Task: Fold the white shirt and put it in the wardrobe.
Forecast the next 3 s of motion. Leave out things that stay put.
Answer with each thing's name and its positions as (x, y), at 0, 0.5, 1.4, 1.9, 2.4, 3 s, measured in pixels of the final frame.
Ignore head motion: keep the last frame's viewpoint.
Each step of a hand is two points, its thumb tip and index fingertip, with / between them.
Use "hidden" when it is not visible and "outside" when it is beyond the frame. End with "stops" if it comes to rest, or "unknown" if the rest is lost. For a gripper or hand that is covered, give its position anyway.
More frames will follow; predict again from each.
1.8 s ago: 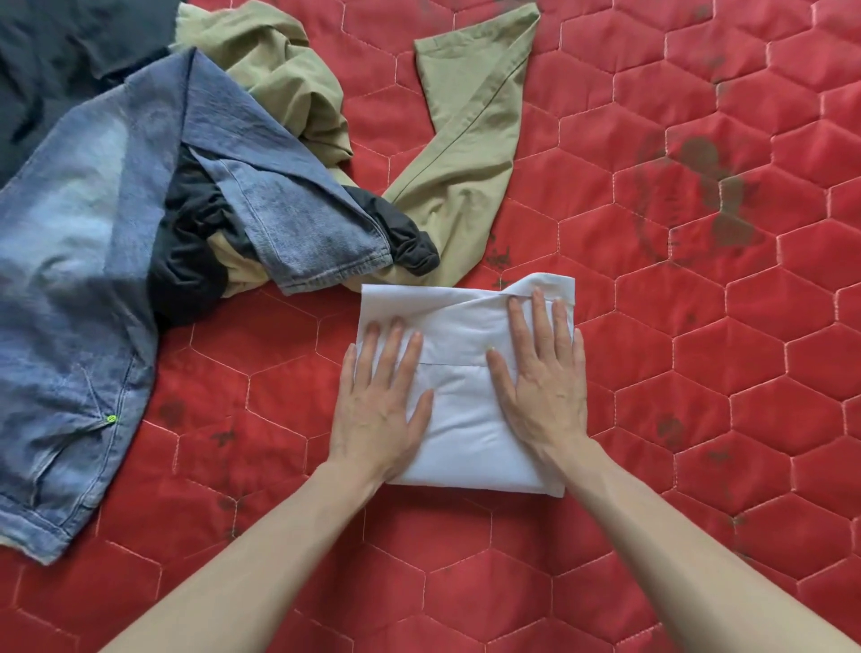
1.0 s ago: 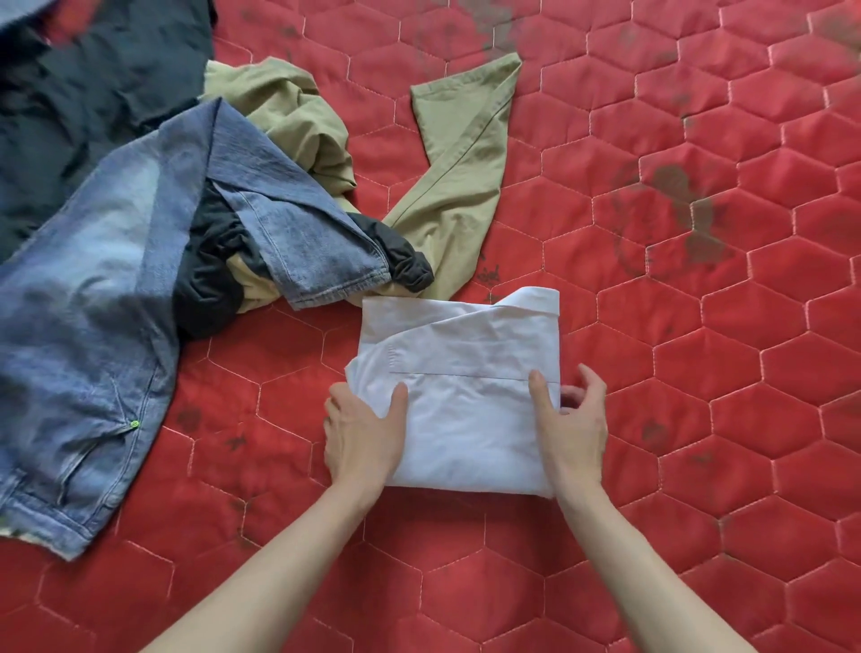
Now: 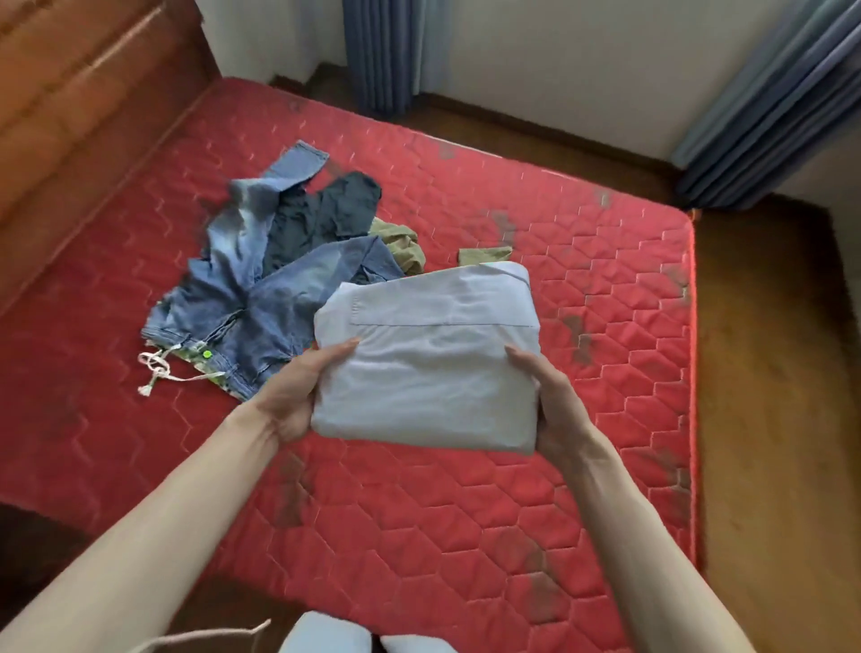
white shirt: (428, 361) (20, 521) hidden hidden hidden hidden
left hand: (364, 347)/(379, 352) outside unknown
right hand: (503, 350)/(483, 344) (150, 444)/(151, 429) unknown

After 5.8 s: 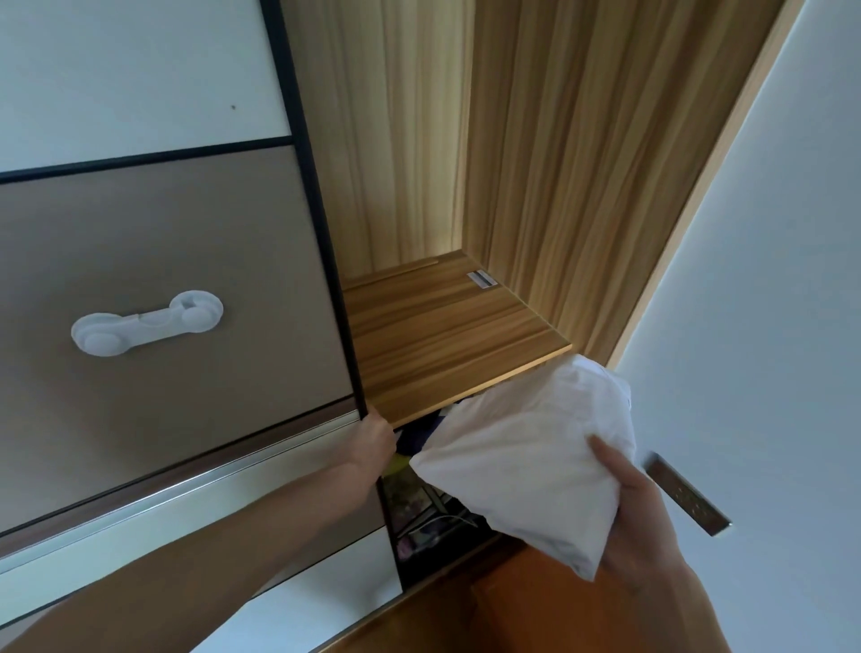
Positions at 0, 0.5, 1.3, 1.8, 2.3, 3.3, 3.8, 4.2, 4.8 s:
white shirt: hidden hidden hidden (360, 477) (374, 428) (386, 376) (380, 374) stops

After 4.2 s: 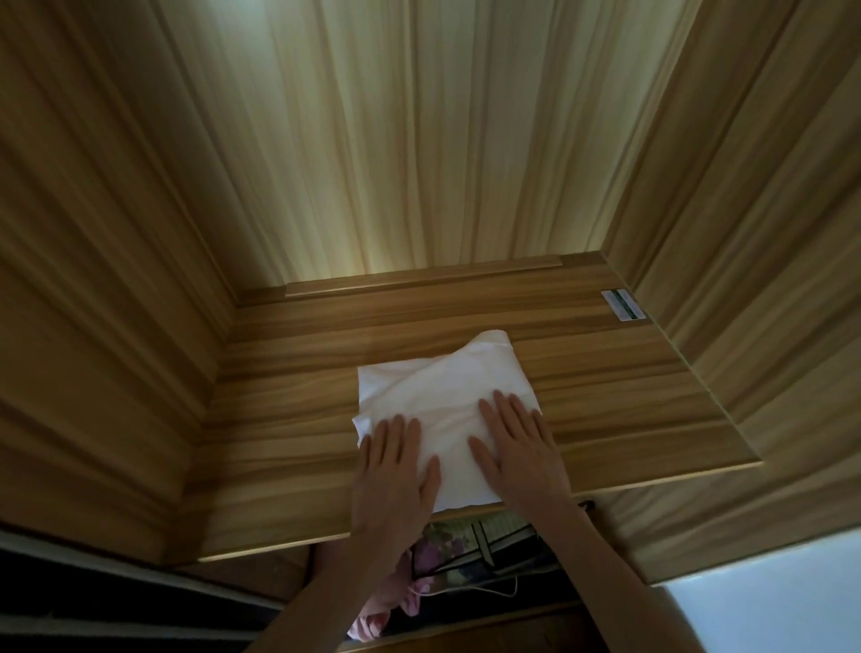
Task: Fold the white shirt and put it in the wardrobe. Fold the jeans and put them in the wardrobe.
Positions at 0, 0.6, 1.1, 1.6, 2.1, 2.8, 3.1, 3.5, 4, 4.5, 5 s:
left hand: (431, 458)/(413, 429) (414, 469)/(417, 429) outside unknown
right hand: (475, 439)/(487, 400) (505, 508)/(548, 461) outside unknown

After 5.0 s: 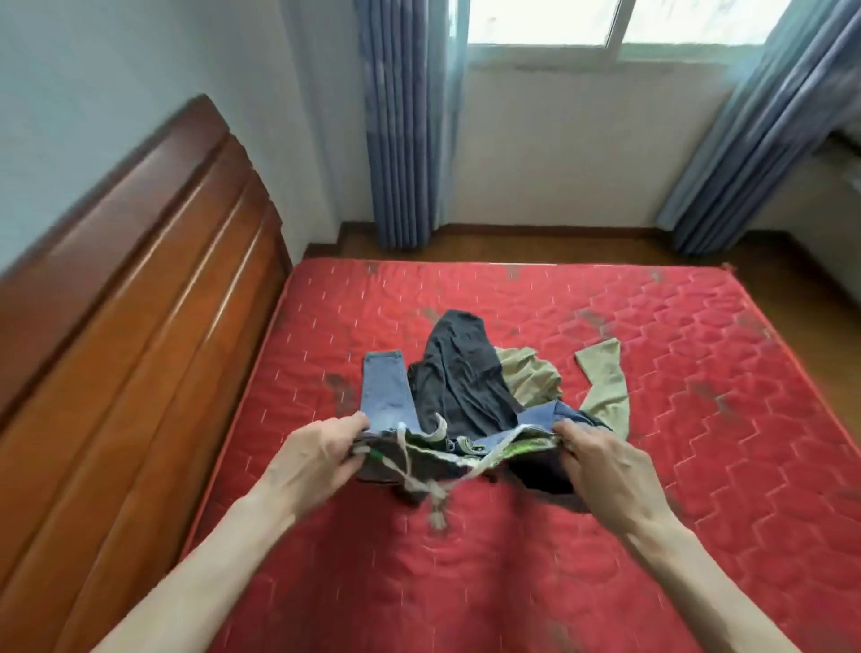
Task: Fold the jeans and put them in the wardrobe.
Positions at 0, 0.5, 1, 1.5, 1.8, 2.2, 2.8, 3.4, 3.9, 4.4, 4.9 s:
blue jeans: (451, 444) (535, 388) (550, 346) (524, 367) (522, 369) (503, 360) (482, 397) (483, 334) (419, 180) (405, 368) (413, 492)
left hand: (355, 462)/(359, 443) (385, 255)/(389, 218) (441, 126)/(436, 111) (598, 206)/(598, 195) (671, 231)/(610, 141) (519, 139)/(539, 157) (495, 121)/(481, 123) (449, 76)/(430, 57) outside (359, 405)/(363, 393) outside/(400, 635)
right hand: (565, 453)/(560, 443) (775, 282)/(798, 275) (775, 137)/(810, 175) (641, 185)/(623, 220) (625, 247)/(603, 187) (644, 219)/(662, 198) (586, 218)/(585, 184) (573, 84)/(629, 60) outside (462, 401)/(461, 388) (490, 652)/(479, 635)

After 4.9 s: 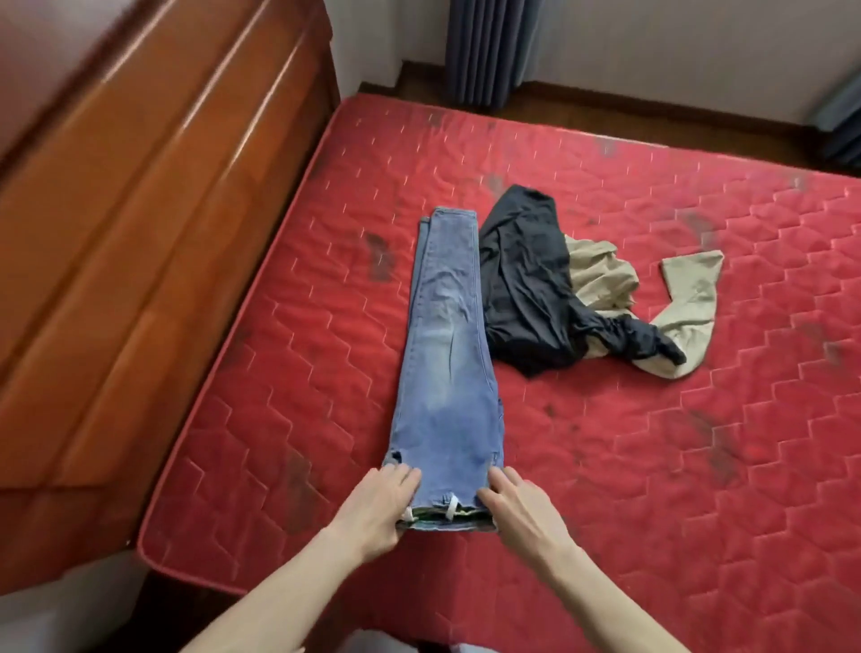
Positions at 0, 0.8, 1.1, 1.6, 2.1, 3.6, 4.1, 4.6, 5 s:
blue jeans: (447, 370) (449, 398) (449, 414) (451, 417) (450, 417) (450, 377) (451, 367) (456, 378) (455, 395)
left hand: (391, 559)/(410, 505) (413, 558)/(425, 534) (411, 521)/(435, 501) (409, 560)/(435, 502) (414, 534)/(425, 511) (460, 492)/(443, 440) (442, 508)/(442, 440) (434, 503)/(443, 479) (433, 463)/(426, 458)
right hand: (502, 543)/(495, 526) (480, 569)/(481, 539) (469, 544)/(463, 507) (506, 543)/(476, 513) (492, 520)/(480, 507) (475, 458)/(479, 426) (485, 504)/(472, 456) (489, 504)/(477, 481) (488, 463)/(497, 452)

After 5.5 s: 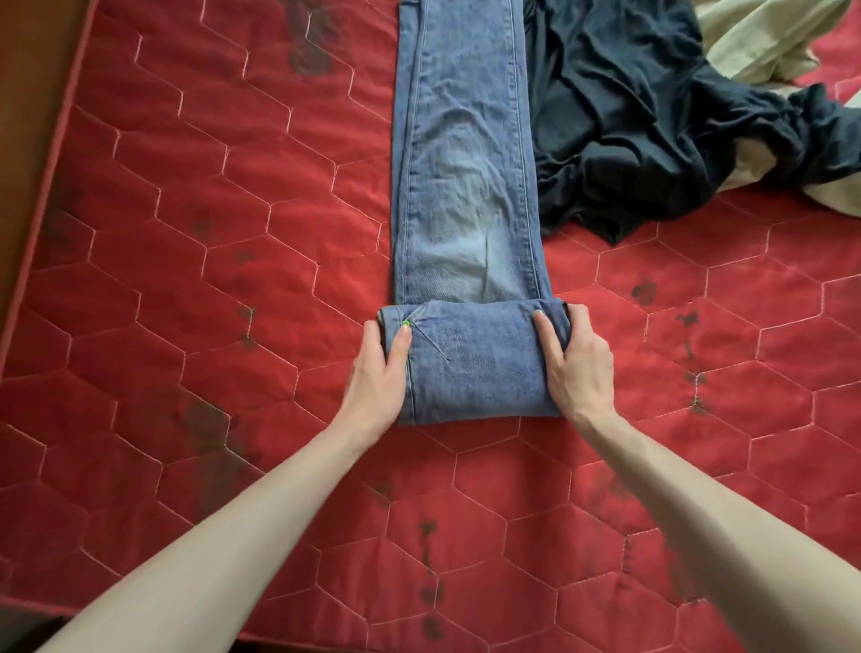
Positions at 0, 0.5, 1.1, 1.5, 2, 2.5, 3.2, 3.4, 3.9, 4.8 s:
blue jeans: (468, 256) (468, 243) (467, 240) (462, 264) (453, 315) (442, 305) (439, 295) (440, 298) (438, 245) (421, 204)
left hand: (404, 328)/(397, 345) (447, 347)/(437, 298) (427, 418)/(446, 330) (424, 437)/(443, 362) (397, 402)/(397, 385) (381, 334)/(373, 359) (421, 433)/(414, 338) (409, 445)/(417, 336) (385, 314)/(397, 244) (413, 239)/(398, 190)
right hand: (541, 315)/(556, 318) (504, 376)/(518, 315) (517, 425)/(507, 341) (534, 443)/(504, 372) (548, 411)/(564, 380) (522, 308)/(533, 313) (492, 349)/(504, 296) (495, 416)/(499, 325) (533, 319)/(524, 262) (443, 250)/(462, 187)

